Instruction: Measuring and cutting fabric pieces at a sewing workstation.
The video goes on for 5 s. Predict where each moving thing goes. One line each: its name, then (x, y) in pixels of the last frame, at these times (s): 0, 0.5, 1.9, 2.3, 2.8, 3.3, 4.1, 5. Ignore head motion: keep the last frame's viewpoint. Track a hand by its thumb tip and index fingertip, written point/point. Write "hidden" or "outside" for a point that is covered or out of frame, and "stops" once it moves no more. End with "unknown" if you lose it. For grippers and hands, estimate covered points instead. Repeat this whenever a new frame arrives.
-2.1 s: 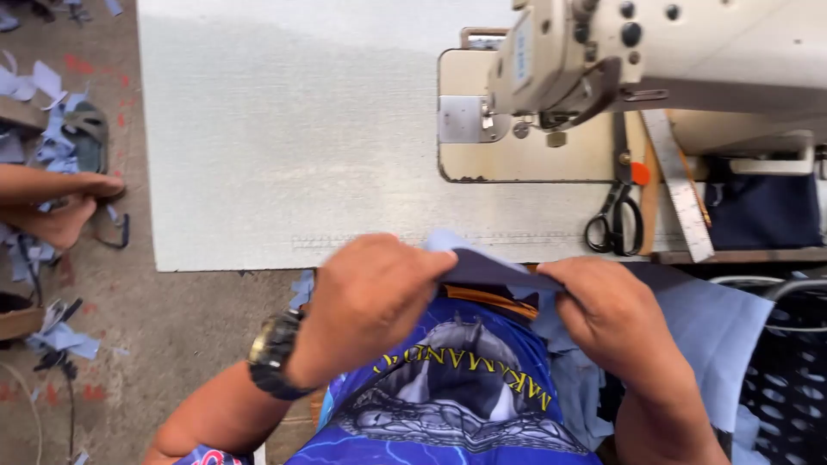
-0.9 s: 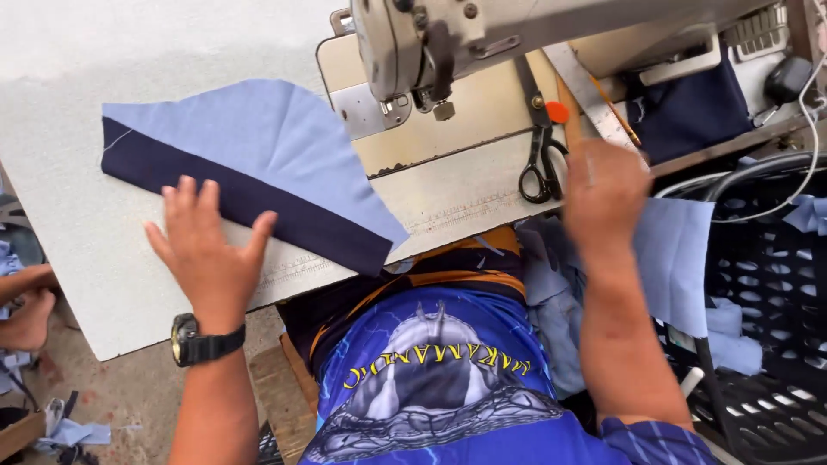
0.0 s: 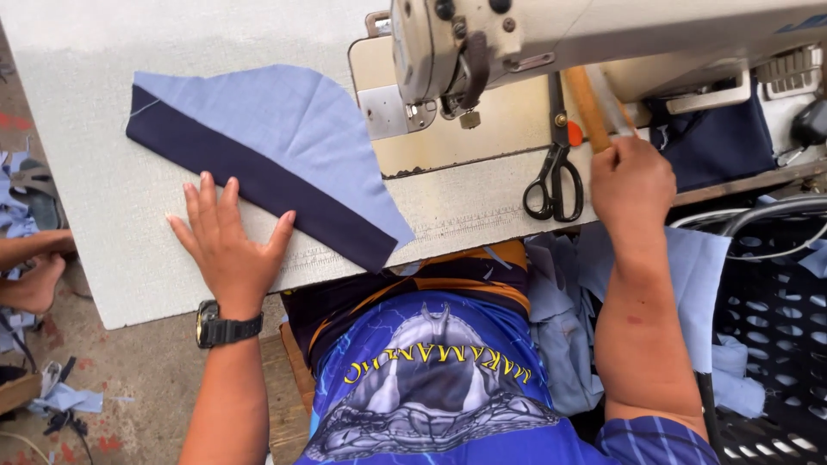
wooden ruler: (588, 110) (585, 190) (316, 233) (314, 231) (313, 232) (313, 234) (324, 231) (321, 234)
orange tailor's chalk: (574, 133) (574, 133) (574, 133) (574, 133) (574, 133) (574, 133) (577, 131) (502, 173)
left hand: (295, 214)/(234, 182) (266, 223)/(203, 195) (258, 224)/(252, 190) (257, 223)/(250, 190) (250, 224)/(247, 192) (255, 222)/(247, 195) (322, 238)/(250, 193) (321, 239)/(244, 190)
right hand: (612, 152)/(616, 162) (644, 275)/(647, 251) (403, 298)/(402, 276) (402, 298)/(401, 277) (403, 297)/(402, 277) (402, 299)/(401, 277) (586, 145)/(583, 122) (495, 188)/(503, 176)

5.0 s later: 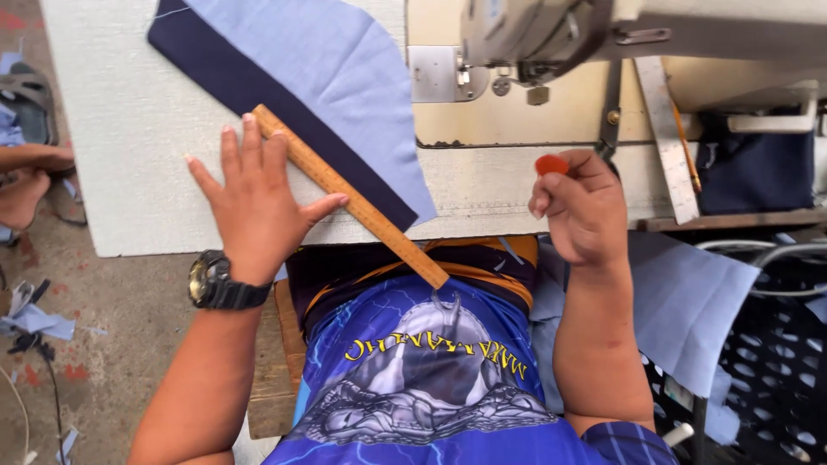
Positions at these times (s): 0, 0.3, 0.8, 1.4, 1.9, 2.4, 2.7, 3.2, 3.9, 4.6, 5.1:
wooden ruler: (350, 196) (350, 198) (347, 198) (347, 198) (400, 137) (329, 177) (300, 164) (305, 165) (299, 161) stops
orange tailor's chalk: (552, 165) (389, 161) (244, 106) (421, 260) hidden hidden hidden (402, 260) (388, 256) (391, 252) (392, 250)
left hand: (349, 202)/(277, 134) (350, 201)/(276, 139) (345, 200)/(275, 134) (350, 201)/(276, 140) (337, 183)/(260, 123) (317, 184)/(256, 140) (267, 135)/(239, 98) (279, 143)/(245, 98) (276, 143)/(241, 98) (254, 143)/(250, 102) (253, 145)/(249, 104)
right hand: (545, 179)/(557, 169) (398, 167)/(404, 156) (268, 107)/(258, 102) (438, 266)/(430, 250) (475, 266)/(478, 287) (418, 261)/(417, 274) (388, 247)/(393, 263) (396, 264)/(408, 246) (379, 260)/(397, 243) (386, 252)/(396, 240) (388, 251)/(397, 240)

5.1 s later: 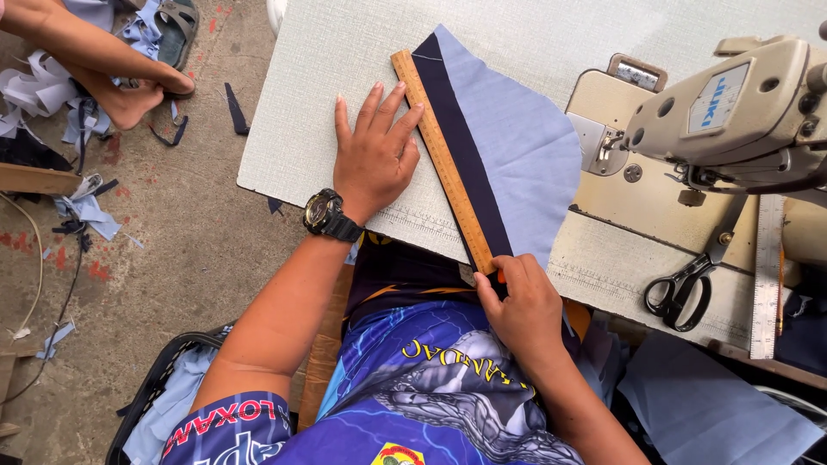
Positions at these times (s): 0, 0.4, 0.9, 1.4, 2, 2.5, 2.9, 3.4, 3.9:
wooden ruler: (443, 164) (443, 163) (442, 163) (440, 157) (437, 152) (451, 188) (447, 149) (470, 150) (480, 141)
orange tailor's chalk: (501, 275) (500, 275) (483, 225) (465, 174) (448, 133) (482, 178) (510, 216) (535, 213) (539, 207)
left hand: (411, 141)/(423, 107) (420, 143)/(423, 110) (447, 168)/(420, 109) (448, 164)/(419, 107) (446, 162)/(417, 105) (442, 162)/(417, 105) (463, 226)/(452, 198) (478, 253)/(483, 220) (477, 245)/(476, 211)
right hand: (481, 274)/(495, 267) (480, 275)/(495, 268) (495, 258)/(494, 247) (464, 182)/(465, 182) (443, 138)/(448, 136) unknown

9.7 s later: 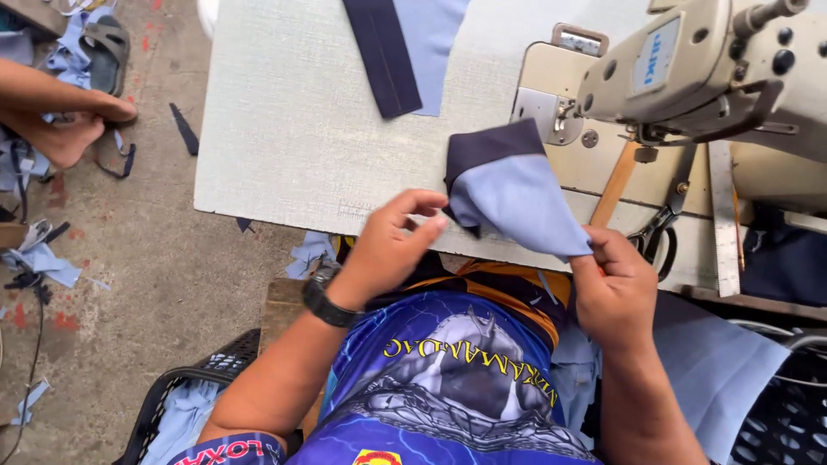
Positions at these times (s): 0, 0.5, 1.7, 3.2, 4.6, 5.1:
light blue fabric piece with navy band: (510, 187) (521, 200) (411, 123) (399, 83) (419, 104) (419, 104)
wooden ruler: (614, 187) (614, 187) (614, 187) (614, 187) (699, 177) (743, 268)
left hand: (444, 220)/(443, 195) (478, 169)/(478, 142) (263, 97)/(281, 91) (390, 135)/(346, 62) (449, 263)/(456, 200) (453, 261)/(452, 213)
right hand: (575, 242)/(572, 229) (568, 229)/(579, 215) (577, 201)/(573, 193) (442, 243)/(441, 216) (611, 199)/(616, 210) (692, 326)/(668, 323)

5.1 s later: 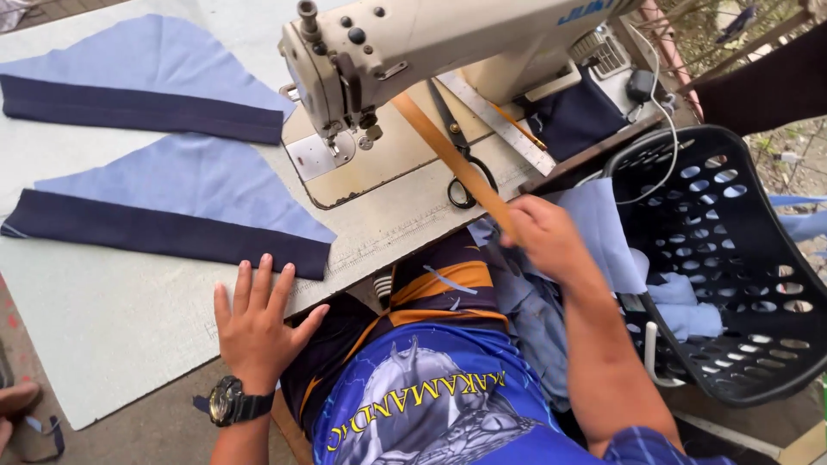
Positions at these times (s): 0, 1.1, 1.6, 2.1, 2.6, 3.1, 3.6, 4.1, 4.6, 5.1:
wooden ruler: (455, 161) (222, 283) (169, 282) (167, 284) (165, 283) (174, 283) (175, 284) (177, 284) (186, 284) (179, 276)
left hand: (324, 303)/(290, 269) (171, 314)/(154, 301) (191, 277)/(179, 258) (191, 279)/(177, 260) (188, 278)/(176, 263) (188, 280)/(180, 261) (186, 281)/(181, 262) (230, 264)/(180, 265) (262, 272)/(182, 268) (262, 272)/(181, 264)
right hand: (516, 214)/(504, 224) (367, 304)/(369, 309) (358, 300)/(364, 311) (359, 299)/(364, 310) (359, 299)/(364, 311) (363, 296)/(367, 305) (363, 296)/(371, 311) (362, 297)/(369, 309) (365, 298)/(373, 307) (413, 263)/(403, 255)

